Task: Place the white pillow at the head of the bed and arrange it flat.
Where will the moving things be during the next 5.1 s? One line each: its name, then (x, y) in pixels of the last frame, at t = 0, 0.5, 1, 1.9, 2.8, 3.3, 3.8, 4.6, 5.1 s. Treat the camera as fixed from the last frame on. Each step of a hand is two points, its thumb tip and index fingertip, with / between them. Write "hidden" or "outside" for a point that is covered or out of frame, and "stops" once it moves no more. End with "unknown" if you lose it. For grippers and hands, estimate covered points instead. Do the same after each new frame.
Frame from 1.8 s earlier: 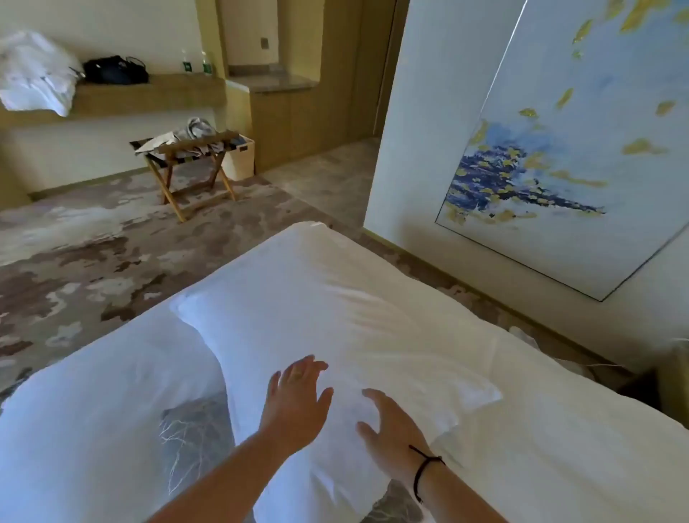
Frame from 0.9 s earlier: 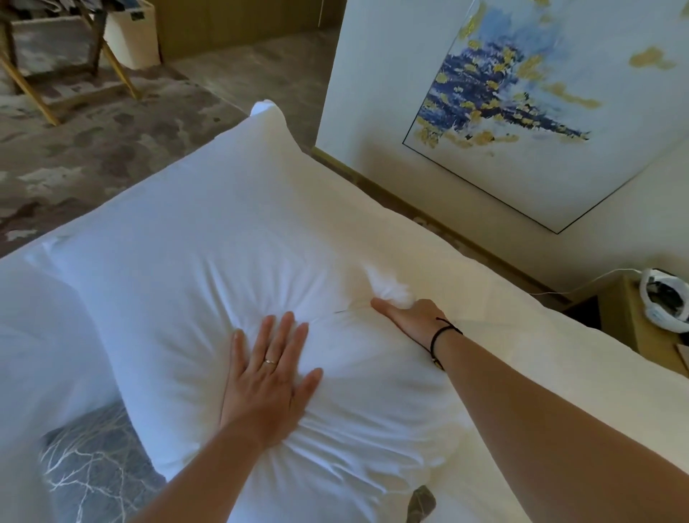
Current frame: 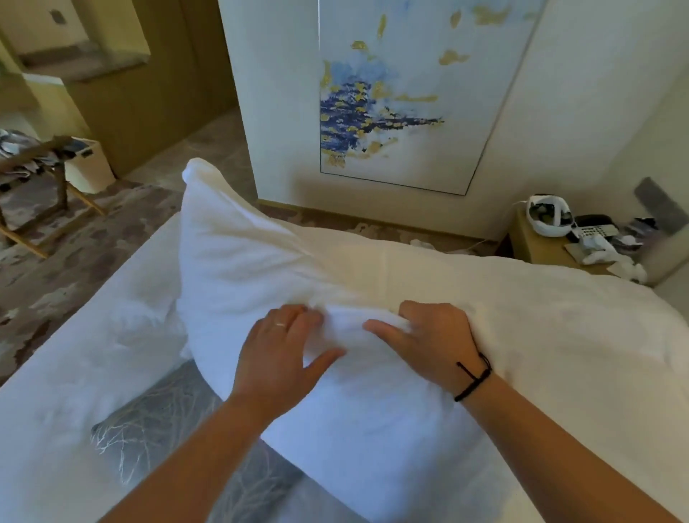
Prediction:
large white pillow: (344, 367) outside outside outside outside outside outside stops
left hand: (343, 353)/(318, 324) outside/(519, 448) outside/(516, 473) (582, 499)/(574, 484) outside outside outside outside outside
right hand: (366, 326)/(419, 335) outside outside outside outside outside outside outside outside/(435, 503)

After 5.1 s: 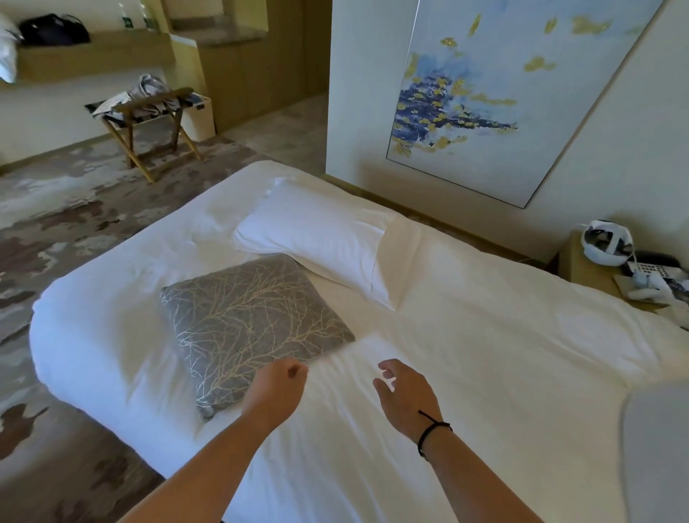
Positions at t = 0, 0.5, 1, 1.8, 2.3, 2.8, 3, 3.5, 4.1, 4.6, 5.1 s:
smaller white pillow: (326, 237) (326, 237) (326, 237) (313, 241) (341, 293) (415, 381) (418, 384) (413, 388) (403, 388) (512, 428) (547, 476)
left hand: (299, 371)/(294, 392) (307, 315)/(300, 301) (316, 301)/(306, 287) (319, 299)/(305, 281) (373, 341)/(380, 305) (431, 414)/(454, 381) (420, 414)/(453, 379) (403, 395)/(441, 363) (462, 375)/(450, 373) outside outside
right hand: (377, 379)/(377, 366) (369, 326)/(370, 312) (356, 293)/(358, 270) (361, 286)/(346, 273) (406, 351)/(405, 308) (484, 474)/(516, 443) (447, 441)/(454, 403) (427, 445)/(469, 427) (499, 446)/(505, 457) outside outside

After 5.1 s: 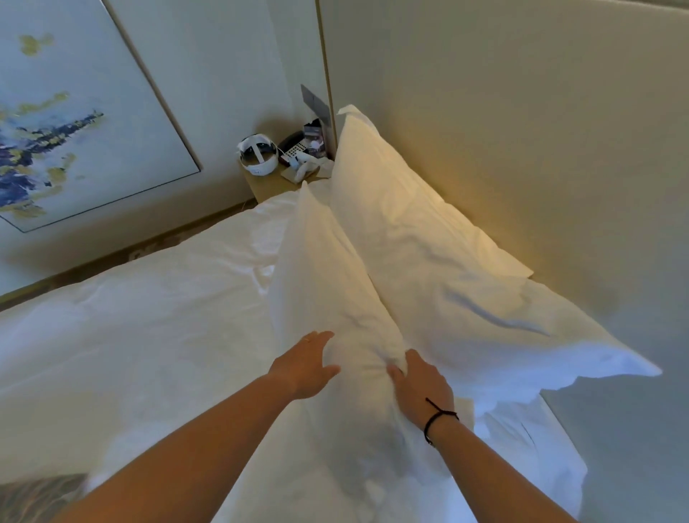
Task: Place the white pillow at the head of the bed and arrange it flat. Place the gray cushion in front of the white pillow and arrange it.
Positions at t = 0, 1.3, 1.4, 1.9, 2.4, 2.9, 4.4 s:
smaller white pillow: (344, 350) (343, 322) stops
gray cushion with branch pattern: (38, 499) (38, 499) (38, 499) (38, 499) outside outside (289, 371)
left hand: (341, 365)/(332, 329) outside outside outside outside outside (268, 345)/(266, 333)
right hand: (392, 361)/(406, 373) outside/(136, 501) outside outside outside outside (309, 364)/(301, 376)

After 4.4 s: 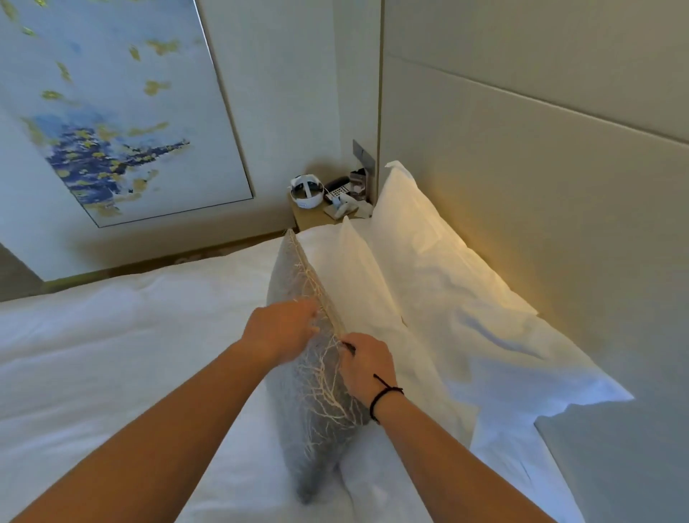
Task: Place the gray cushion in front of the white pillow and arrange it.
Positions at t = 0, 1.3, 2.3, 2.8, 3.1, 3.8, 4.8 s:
large white pillow: (463, 307) (459, 285) (481, 288) (461, 284) (458, 280) (461, 261) (468, 269)
gray cushion with branch pattern: (312, 372) (320, 311) stops
left hand: (318, 322)/(316, 314) (435, 323)/(436, 310) (449, 290)/(465, 269) (428, 276)/(451, 251) (435, 271)/(455, 244) (442, 241)/(441, 242) (459, 216)/(453, 217)
right hand: (345, 344)/(337, 353) (520, 338)/(529, 321) (537, 342)/(558, 350) (479, 309)/(494, 304) (462, 295)/(480, 299) (480, 269)/(487, 279) (505, 248)/(516, 254)

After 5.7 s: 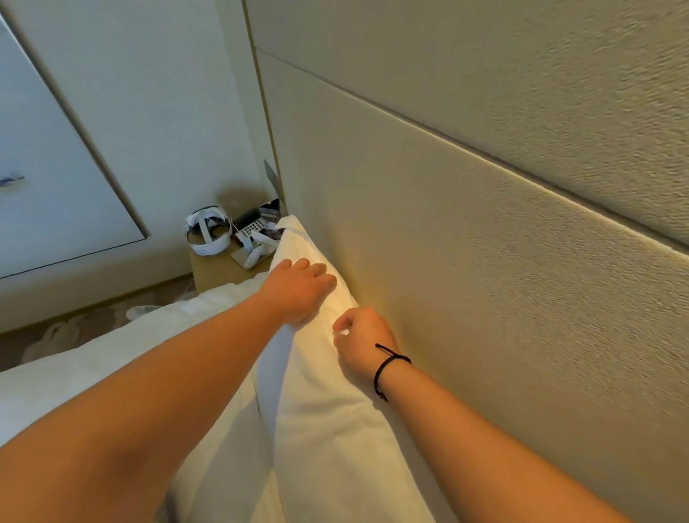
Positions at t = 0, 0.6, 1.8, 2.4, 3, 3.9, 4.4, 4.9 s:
large white pillow: (328, 394) (325, 375) (401, 469) (387, 481) (390, 476) (396, 472) stops
smaller white pillow: (226, 448) (226, 448) (226, 448) (226, 448) (226, 448) outside outside outside
left hand: (318, 294)/(329, 280) (282, 213)/(285, 217) (380, 338)/(383, 337) (414, 521)/(456, 511) (426, 490)/(431, 489) (243, 522)/(266, 506) (199, 522)/(208, 511) outside
right hand: (346, 334)/(335, 327) (374, 333)/(352, 325) outside outside outside outside outside outside

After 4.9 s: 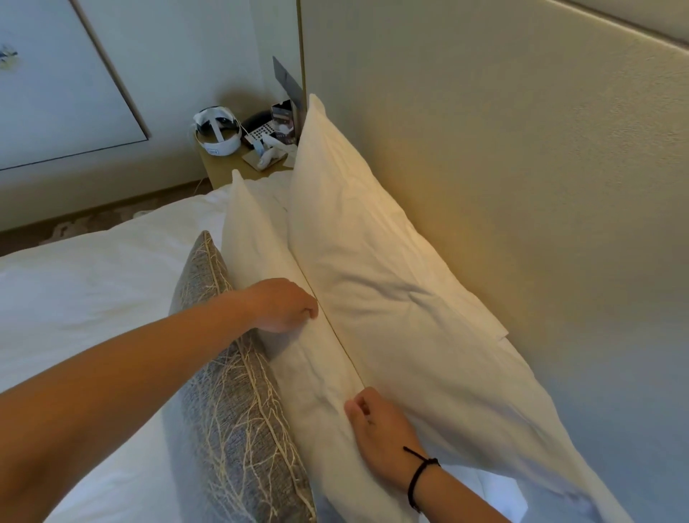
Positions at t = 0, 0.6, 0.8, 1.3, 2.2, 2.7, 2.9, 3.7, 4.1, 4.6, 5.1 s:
smaller white pillow: (307, 361) (322, 370) (325, 370) (327, 367) (298, 328) (293, 315) (297, 317) (306, 297) (306, 297) (306, 297) (345, 352)
gray cushion with branch pattern: (231, 394) (231, 394) (231, 394) (231, 394) (231, 394) (231, 394) (231, 394) (241, 410) (269, 378) (269, 366) (255, 353)
left hand: (307, 309)/(315, 316) (333, 312)/(330, 310) (330, 306)/(326, 309) (327, 313)/(329, 313) (288, 258)/(292, 254) (282, 210)/(286, 202) (278, 227)/(278, 202) (171, 397)/(162, 398) (224, 357)/(212, 353) (225, 341)/(209, 338) (328, 395)/(247, 360)
right hand: (345, 398)/(355, 416) (394, 444)/(389, 414) (422, 452)/(421, 436) (447, 485)/(431, 486) (318, 305)/(309, 299) (332, 295)/(320, 295) (330, 300)/(319, 300) (207, 410)/(192, 358) (258, 347)/(251, 334) (254, 351)/(256, 329) (414, 517)/(426, 466)

